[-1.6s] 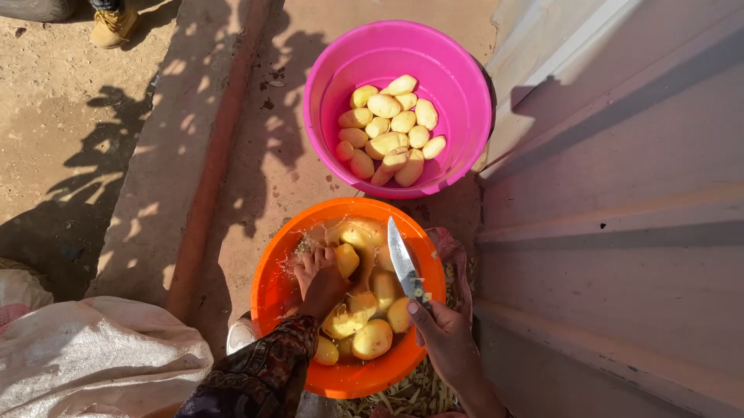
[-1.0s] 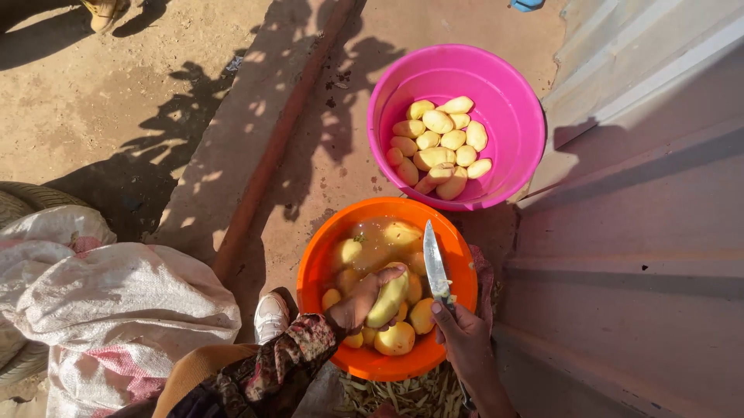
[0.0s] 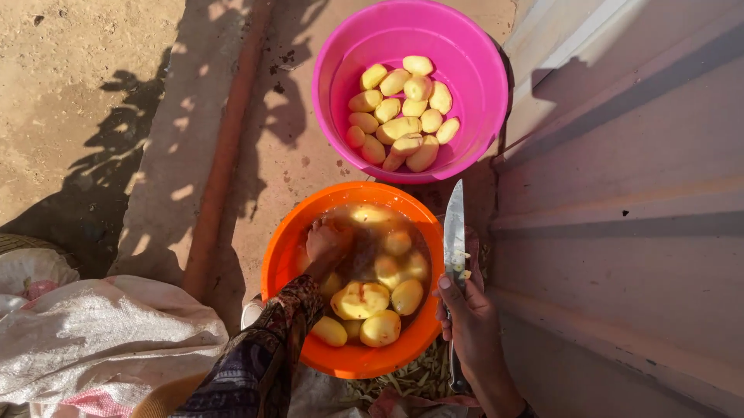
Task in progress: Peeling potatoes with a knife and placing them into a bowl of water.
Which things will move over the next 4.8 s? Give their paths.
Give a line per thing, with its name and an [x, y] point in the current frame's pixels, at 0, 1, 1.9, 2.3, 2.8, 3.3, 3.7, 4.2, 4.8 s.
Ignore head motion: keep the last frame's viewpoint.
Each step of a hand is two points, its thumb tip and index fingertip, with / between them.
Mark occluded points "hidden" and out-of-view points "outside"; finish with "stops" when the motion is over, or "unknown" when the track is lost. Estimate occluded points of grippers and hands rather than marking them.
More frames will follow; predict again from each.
kitchen knife with black handle: [455, 250] [397, 259] [414, 252] [377, 272] [402, 258] [436, 248] [430, 246] [400, 251] [405, 261]
peeled oblong potato: hidden [372, 292] [366, 280] [373, 297] [357, 272] [436, 99] stops
large peeled potato: hidden hidden hidden hidden hidden hidden hidden [357, 292] [380, 298]
left hand: [344, 226]/[329, 221] [366, 261]/[385, 264] [361, 257]/[373, 252] [373, 258]/[388, 258] [351, 234]/[362, 234] [319, 254]/[319, 259] [362, 254]/[350, 244] [350, 259]/[369, 270] [381, 285]/[387, 266]
right hand: [445, 281]/[434, 295] [401, 296]/[397, 317] [414, 287]/[407, 308] [386, 315]/[390, 326] [408, 297]/[411, 324] [432, 285]/[429, 313] [425, 280]/[424, 307] [406, 293]/[400, 316] [411, 304]/[417, 323]

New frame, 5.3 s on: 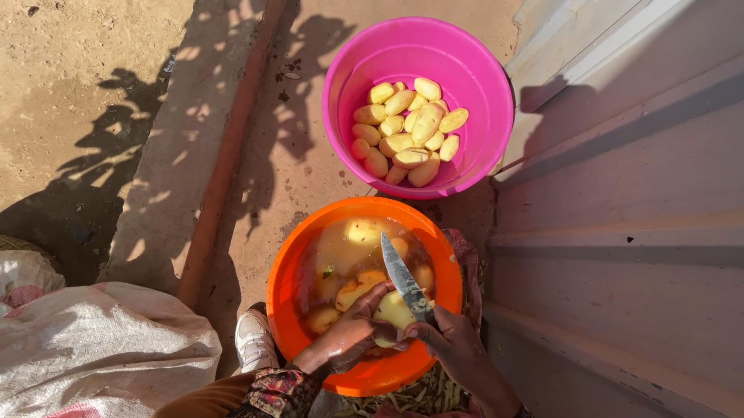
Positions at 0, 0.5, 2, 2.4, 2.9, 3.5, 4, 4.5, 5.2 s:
kitchen knife with black handle: [406, 282] [424, 268] [392, 288] [378, 297] [411, 273] [424, 269] [419, 280] [426, 266] [429, 264]
large peeled potato: [394, 315] [395, 304] [399, 314] [399, 307] [394, 307] [390, 321] [384, 243] [447, 166] [447, 166]
left hand: [397, 333]/[404, 287] [405, 337]/[404, 281] [397, 334]/[392, 317] [389, 331]/[379, 333] [392, 327]/[399, 287] [391, 288]/[398, 291] [347, 234]/[379, 225] [327, 267]/[328, 262] [381, 269]/[384, 268]
right hand: [411, 324]/[431, 339] [422, 315]/[436, 331] [395, 327]/[406, 339] [391, 329]/[419, 351] [414, 316]/[421, 336] [418, 319]/[423, 331] [417, 322]/[433, 341] [421, 314]/[437, 339] [424, 308]/[428, 325]

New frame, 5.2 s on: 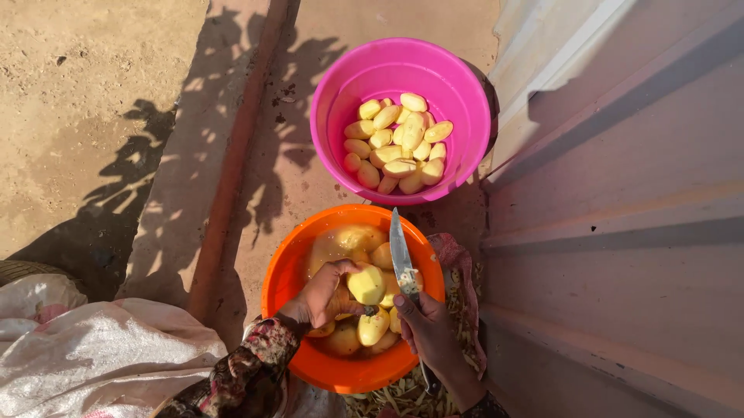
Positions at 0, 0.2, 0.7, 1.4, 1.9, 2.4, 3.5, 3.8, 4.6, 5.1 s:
kitchen knife with black handle: [403, 261] [375, 276] [374, 279] [411, 260] [385, 280] [390, 280] [384, 282] [379, 292] [392, 274] [390, 274]
peeled yellow potato with dark eyes: [365, 283] [364, 306] [361, 305] [385, 300] [382, 307] [377, 312] [377, 313] [376, 315] [387, 313] [383, 312]
left hand: [362, 269]/[366, 269] [368, 289]/[375, 284] [363, 277]/[373, 278] [395, 325]/[392, 275] [386, 327]/[386, 279] [374, 331]/[400, 285] [373, 331]/[394, 282] [375, 327]/[393, 282] [391, 321]/[380, 289] [382, 315]/[372, 308]
right hand: [399, 302]/[405, 318] [380, 320]/[391, 335] [369, 326]/[386, 340] [407, 306]/[410, 322] [394, 321]/[403, 334] [394, 323]/[416, 338] [392, 326]/[411, 344] [392, 330]/[424, 347] [388, 320]/[412, 336] [391, 325]/[411, 335]

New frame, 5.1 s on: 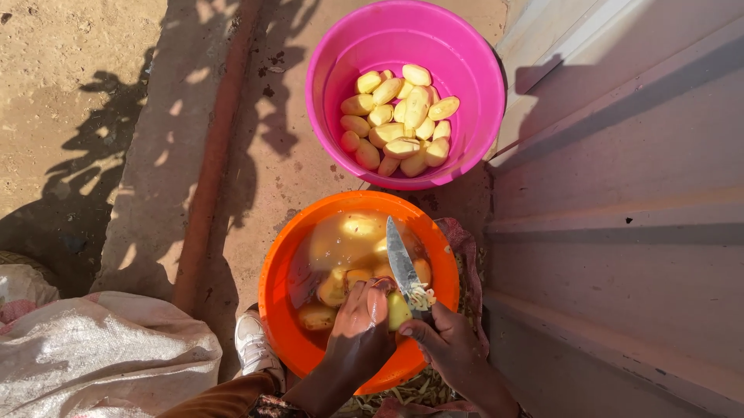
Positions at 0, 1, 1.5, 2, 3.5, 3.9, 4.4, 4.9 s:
kitchen knife with black handle: [403, 268] [411, 267] [412, 273] [422, 266] [401, 276] [414, 270] [428, 264] [401, 284]
left hand: [396, 314]/[386, 308] [411, 332]/[407, 286] [412, 325]/[405, 284] [416, 328]/[405, 284] [415, 322]/[411, 285] [413, 325]/[414, 286] [419, 325]/[411, 288] [421, 326]/[410, 293]
right hand: [406, 325]/[427, 336] [412, 319]/[432, 333] [410, 322]/[431, 336] [422, 317]/[441, 337] [407, 322]/[437, 344] [412, 323]/[444, 342] [432, 315]/[431, 354] [415, 328]/[432, 354]

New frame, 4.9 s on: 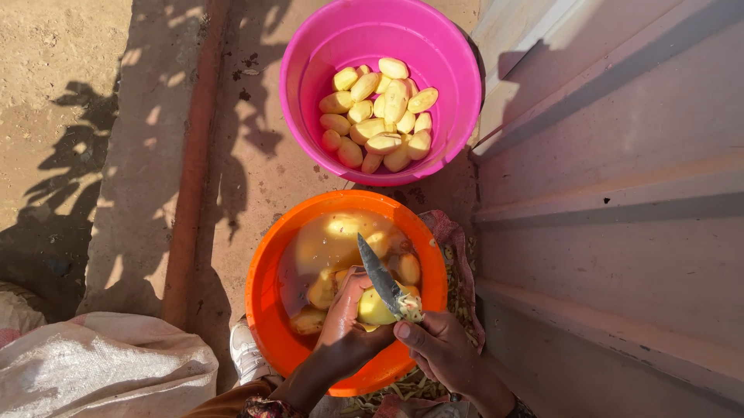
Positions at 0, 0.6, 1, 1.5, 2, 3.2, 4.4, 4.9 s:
kitchen knife with black handle: [382, 280] [394, 267] [381, 279] [404, 262] [403, 259] [399, 261] [409, 254] [380, 279]
left hand: [403, 320]/[390, 289] [392, 329]/[394, 292] [396, 324]/[394, 293] [392, 325]/[391, 295] [402, 324]/[390, 277] [367, 276]/[389, 270] [360, 274]/[380, 283] [392, 341]/[386, 284]
right hand: [399, 323]/[419, 347] [399, 323]/[423, 347] [396, 323]/[426, 347] [402, 319]/[421, 338] [407, 315]/[430, 338] [402, 312]/[424, 332] [399, 304]/[409, 312] [396, 322]/[397, 331]

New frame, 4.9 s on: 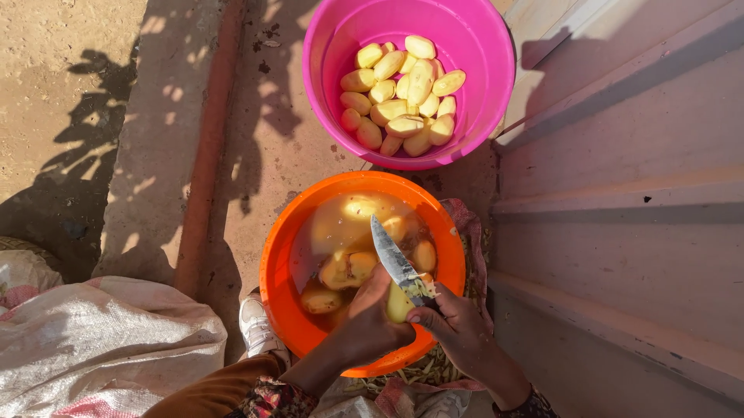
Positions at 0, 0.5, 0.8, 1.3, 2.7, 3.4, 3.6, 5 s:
kitchen knife with black handle: [398, 265] [400, 262] [414, 245] [423, 238] [434, 244] [394, 257] [389, 254] [391, 262]
peeled yellow potato with dark eyes: [400, 301] [397, 296] [338, 248] [343, 243] [396, 77] stops
left hand: [409, 329]/[404, 270] [411, 312]/[411, 267] [360, 253]/[340, 238] [358, 251]/[347, 247] [347, 227]/[355, 224] [385, 267]/[399, 275] [393, 263]/[406, 260] [399, 268]/[401, 258]
right hand: [412, 310]/[411, 318] [411, 309]/[432, 334] [420, 292]/[438, 313] [421, 288]/[445, 308] [423, 290]/[439, 317] [411, 303]/[419, 322] [405, 305]/[408, 321] [407, 307]/[423, 327]

